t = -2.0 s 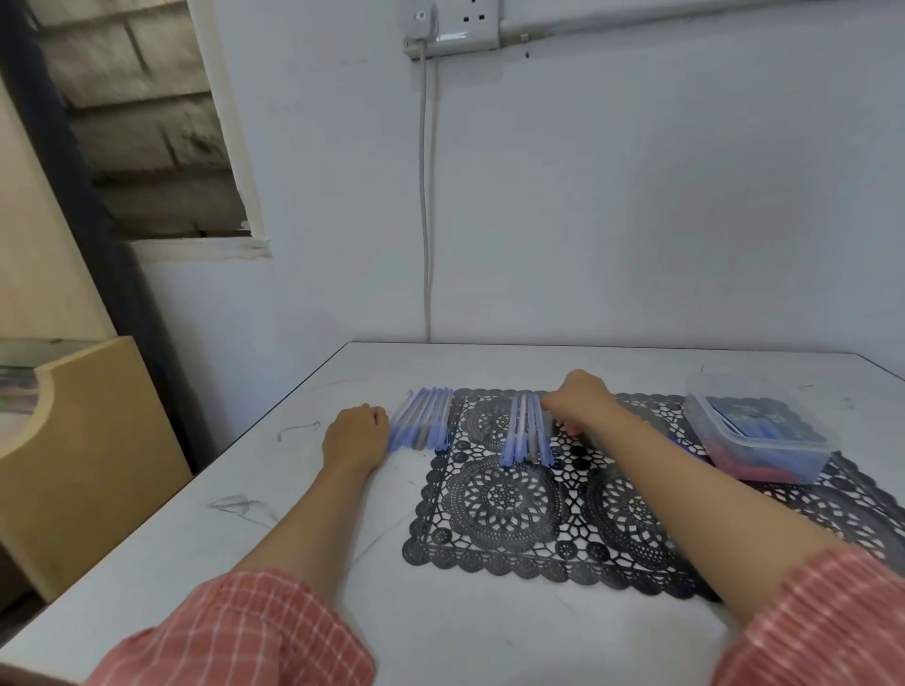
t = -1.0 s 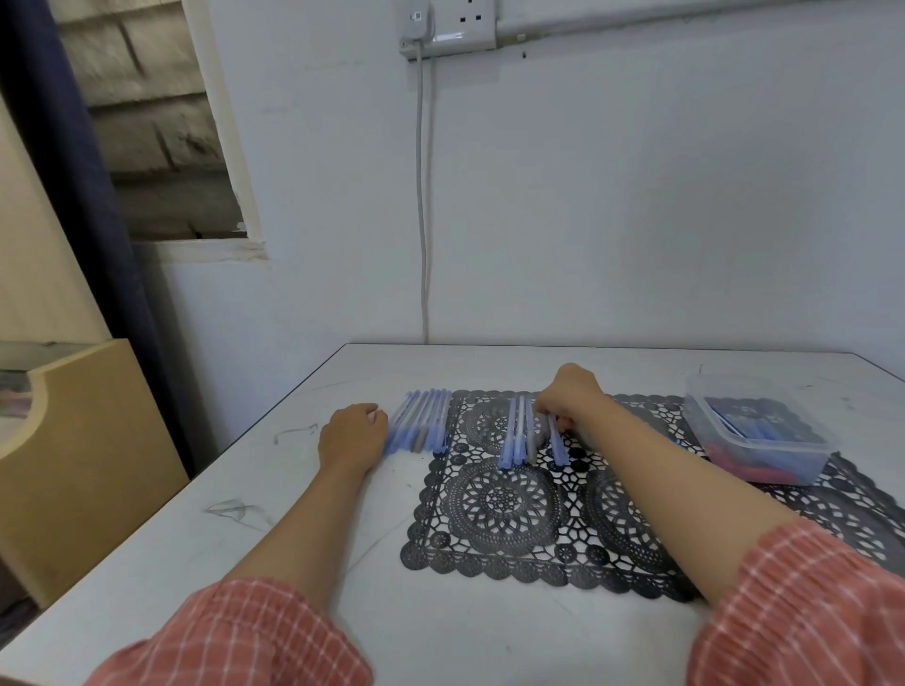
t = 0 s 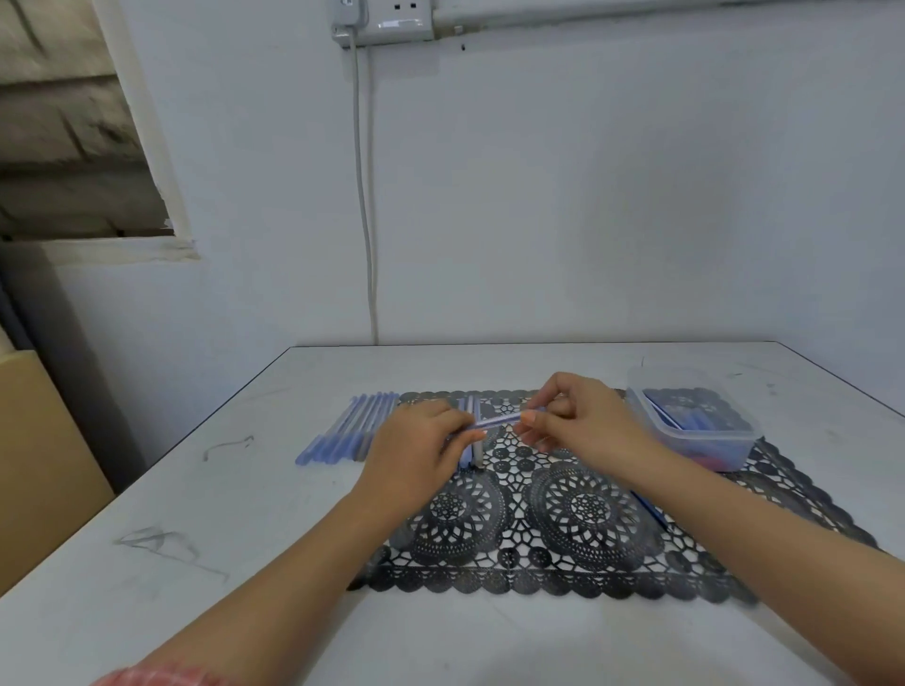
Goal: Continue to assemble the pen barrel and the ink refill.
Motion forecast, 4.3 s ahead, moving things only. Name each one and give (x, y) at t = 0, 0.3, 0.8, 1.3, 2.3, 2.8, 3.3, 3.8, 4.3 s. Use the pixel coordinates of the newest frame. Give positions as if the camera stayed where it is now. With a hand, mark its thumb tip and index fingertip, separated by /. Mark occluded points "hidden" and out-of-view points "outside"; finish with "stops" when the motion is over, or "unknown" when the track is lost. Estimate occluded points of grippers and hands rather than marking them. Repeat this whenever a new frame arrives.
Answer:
left hand: (482, 425)/(473, 426) (472, 424)/(464, 432) (475, 422)/(461, 445) (472, 421)/(457, 439) (470, 423)/(456, 438) (457, 424)/(446, 436) (459, 425)/(447, 442) (461, 422)/(452, 436) (455, 418)/(446, 433)
right hand: (524, 412)/(528, 411) (536, 442)/(523, 428) (538, 433)/(525, 420) (523, 442)/(516, 397) (526, 438)/(517, 419) (541, 433)/(526, 425) (548, 441)/(527, 425) (551, 431)/(524, 417) (575, 392)/(567, 389)

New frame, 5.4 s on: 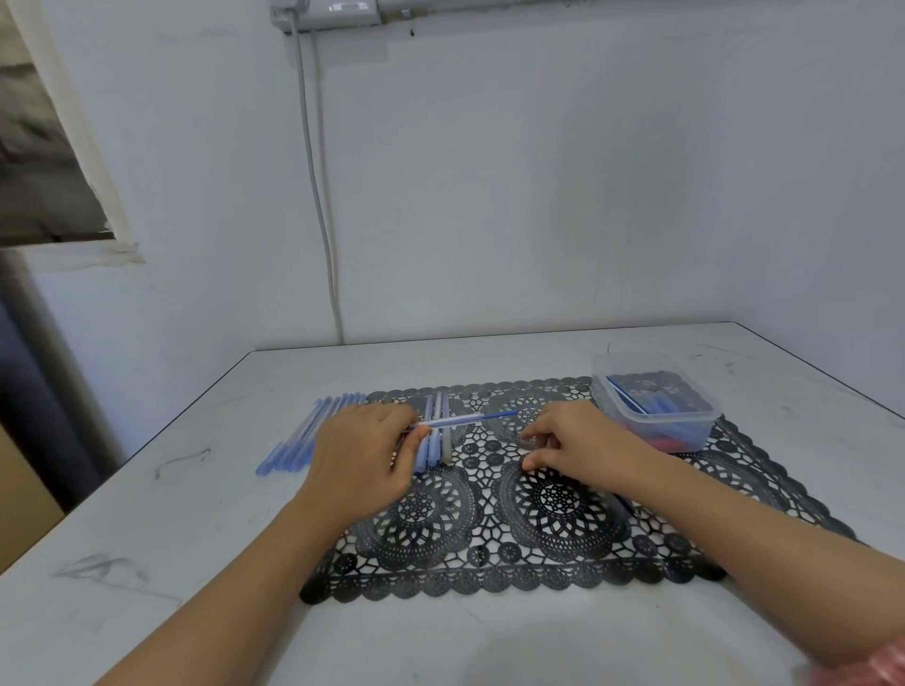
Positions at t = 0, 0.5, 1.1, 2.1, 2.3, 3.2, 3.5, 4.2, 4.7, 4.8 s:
translucent pen with blue cap: (431, 423) (432, 426) (426, 413) (438, 436) (440, 435) (443, 440) (444, 441) (444, 441) (440, 434) (439, 433)
blue ink refill: (470, 419) (474, 422) (506, 384) hidden hidden hidden hidden hidden hidden hidden
white ink refill: hidden hidden hidden hidden hidden hidden hidden (622, 355) (561, 361) (548, 361)
left hand: (420, 421)/(412, 439) (425, 423)/(413, 441) (419, 415)/(412, 430) (431, 437)/(423, 445) (432, 439)/(423, 446) (437, 440)/(425, 451) (439, 442)/(427, 451) (440, 441)/(428, 450) (433, 436)/(426, 444) (433, 434)/(426, 444)
right hand: (515, 457)/(507, 425) (504, 420)/(494, 407) (563, 350)/(555, 354) (539, 420)/(543, 415) (542, 426)/(551, 428) (635, 379)/(626, 380) (641, 400)/(649, 389) (642, 363)/(633, 366) (575, 346)/(541, 341) (558, 357)/(530, 345)

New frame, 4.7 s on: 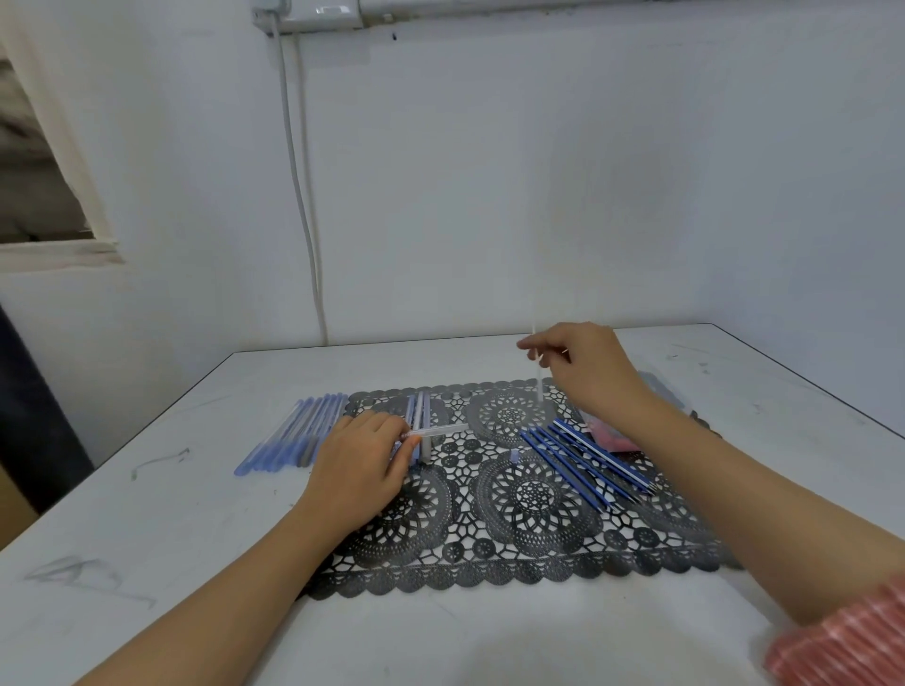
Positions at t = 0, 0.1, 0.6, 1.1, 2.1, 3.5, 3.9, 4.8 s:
translucent pen with blue cap: (419, 433) (418, 432) (414, 428) (413, 427) (415, 427) (417, 413) (417, 416) (421, 424)
white ink refill: (537, 361) (525, 361) (515, 392) (522, 407) (479, 416) (455, 406) (438, 414) (438, 423)
left hand: (412, 435)/(405, 443) (412, 433)/(405, 443) (408, 431)/(401, 438) (406, 428)/(398, 437) (412, 428)/(407, 435) (408, 414)/(402, 415) (409, 418)/(403, 418) (417, 425)/(410, 425)
right hand: (551, 346)/(518, 342) (535, 357)/(507, 345) (549, 414)/(494, 389) (546, 444)/(468, 405) (526, 439)/(480, 406) (507, 418)/(491, 400) (530, 430)/(474, 404) (488, 415)/(468, 411)

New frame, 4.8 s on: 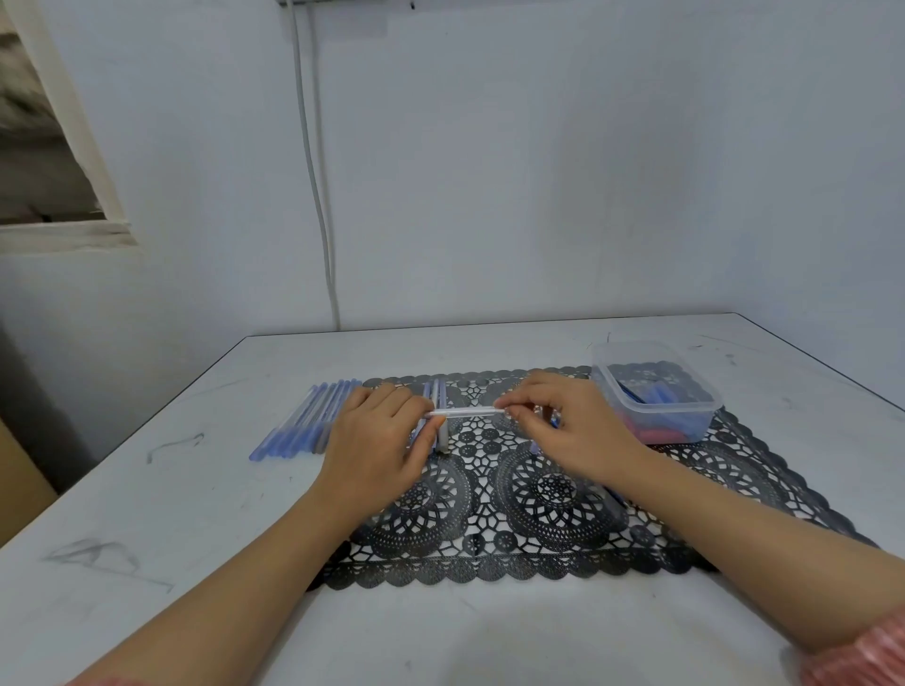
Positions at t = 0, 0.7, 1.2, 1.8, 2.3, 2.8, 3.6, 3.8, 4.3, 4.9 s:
small blue pen end plug: (534, 448) (529, 445) (508, 404) (508, 405) (506, 409) (507, 412) hidden hidden hidden hidden
right hand: (509, 405)/(489, 400) (522, 443)/(517, 444) (513, 403)/(498, 394) (507, 406)/(495, 392) (502, 413)/(492, 397) (506, 404)/(489, 388) (508, 394)/(501, 421) (499, 400)/(498, 405) (506, 402)/(499, 415) (502, 403)/(498, 415)

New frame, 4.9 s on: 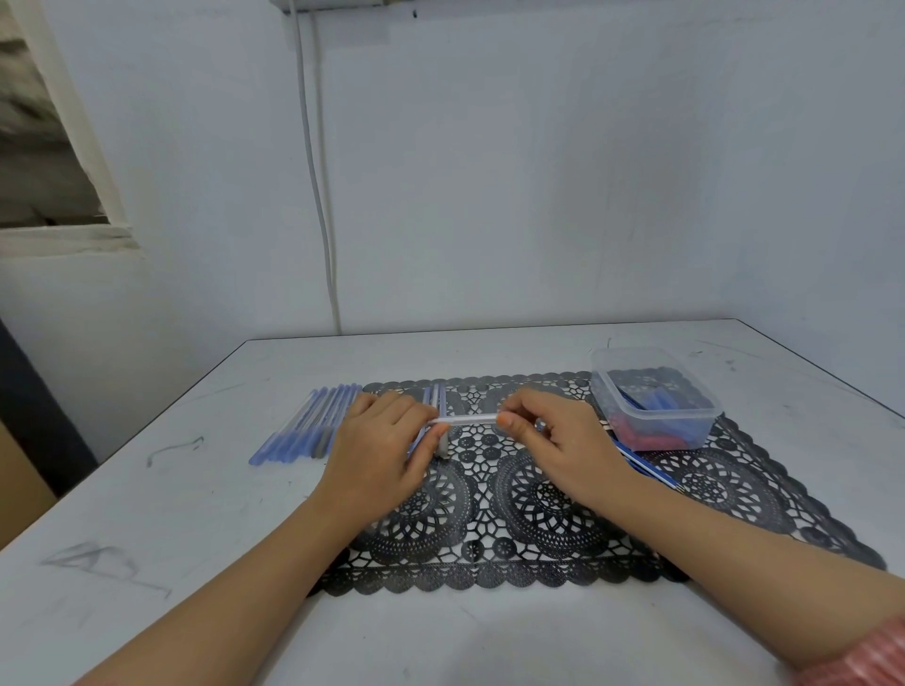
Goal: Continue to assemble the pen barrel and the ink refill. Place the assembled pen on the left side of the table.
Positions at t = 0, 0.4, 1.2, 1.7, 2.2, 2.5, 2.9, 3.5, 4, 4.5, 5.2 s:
translucent pen with blue cap: (445, 420) (440, 413) (261, 414) (278, 423) (276, 428) (277, 427) (279, 425) (279, 425) (279, 425) hidden hidden
translucent pen with gray cap: (444, 424) (444, 424) (444, 424) (444, 424) (444, 424) (444, 424) (444, 424) (456, 425) (476, 433) (443, 387) (437, 410)
left hand: (441, 420)/(435, 420) (426, 415)/(427, 411) (251, 423)/(254, 434) (265, 431)/(267, 444) (257, 422)/(256, 448) (250, 421)/(254, 451) (248, 424)/(254, 455) (244, 423)/(251, 454) (270, 399)/(280, 391) (443, 408)/(441, 400) (423, 404)/(424, 408)
right hand: (501, 409)/(497, 421) (495, 415)/(485, 423) (475, 493)/(472, 426) (477, 492)/(471, 426) (461, 490)/(470, 429) (457, 442)/(475, 447) (445, 392)/(456, 402) (450, 406)/(453, 398) (458, 424)/(464, 413) (450, 382)/(450, 349) (494, 403)/(483, 401)

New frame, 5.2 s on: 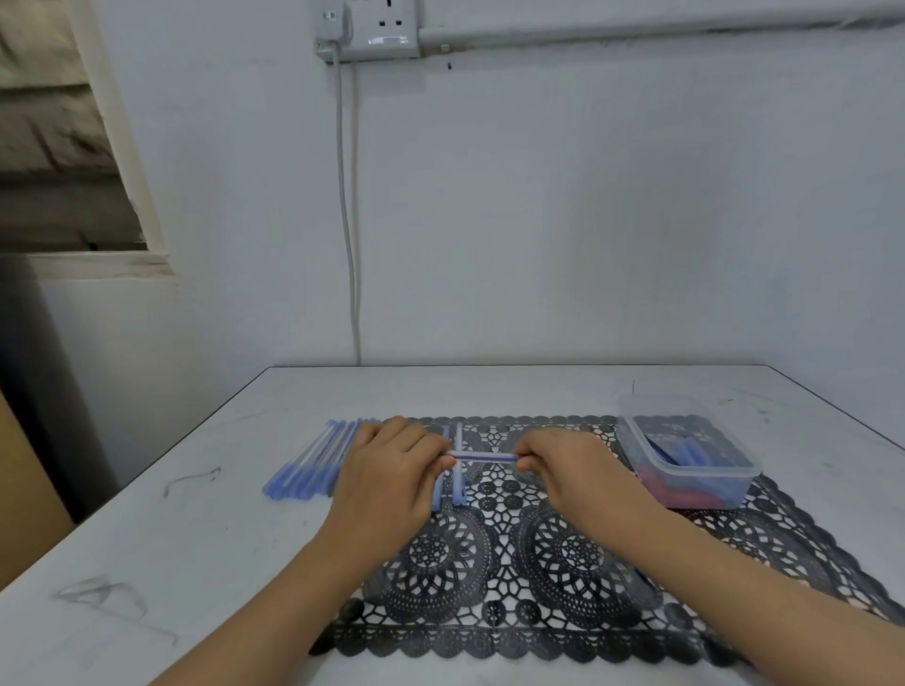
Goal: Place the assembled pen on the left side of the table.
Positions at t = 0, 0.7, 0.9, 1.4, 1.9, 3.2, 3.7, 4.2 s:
translucent pen with gray cap: (460, 455) (452, 450) (457, 451) (455, 453) (450, 452) (449, 458) (448, 459) (441, 452)
left hand: (446, 449)/(445, 452) (438, 443)/(433, 457) (438, 444)/(436, 456) (439, 447)/(436, 458) (433, 447)/(431, 458) (435, 448)/(430, 463) (435, 452)/(430, 467) (429, 446)/(427, 458)
right hand: (518, 449)/(506, 446) (521, 460)/(510, 449) (521, 459)/(508, 441) (514, 461)/(503, 430) (513, 460)/(506, 449) (524, 467)/(509, 459) (527, 471)/(503, 456) (553, 438)/(521, 411)

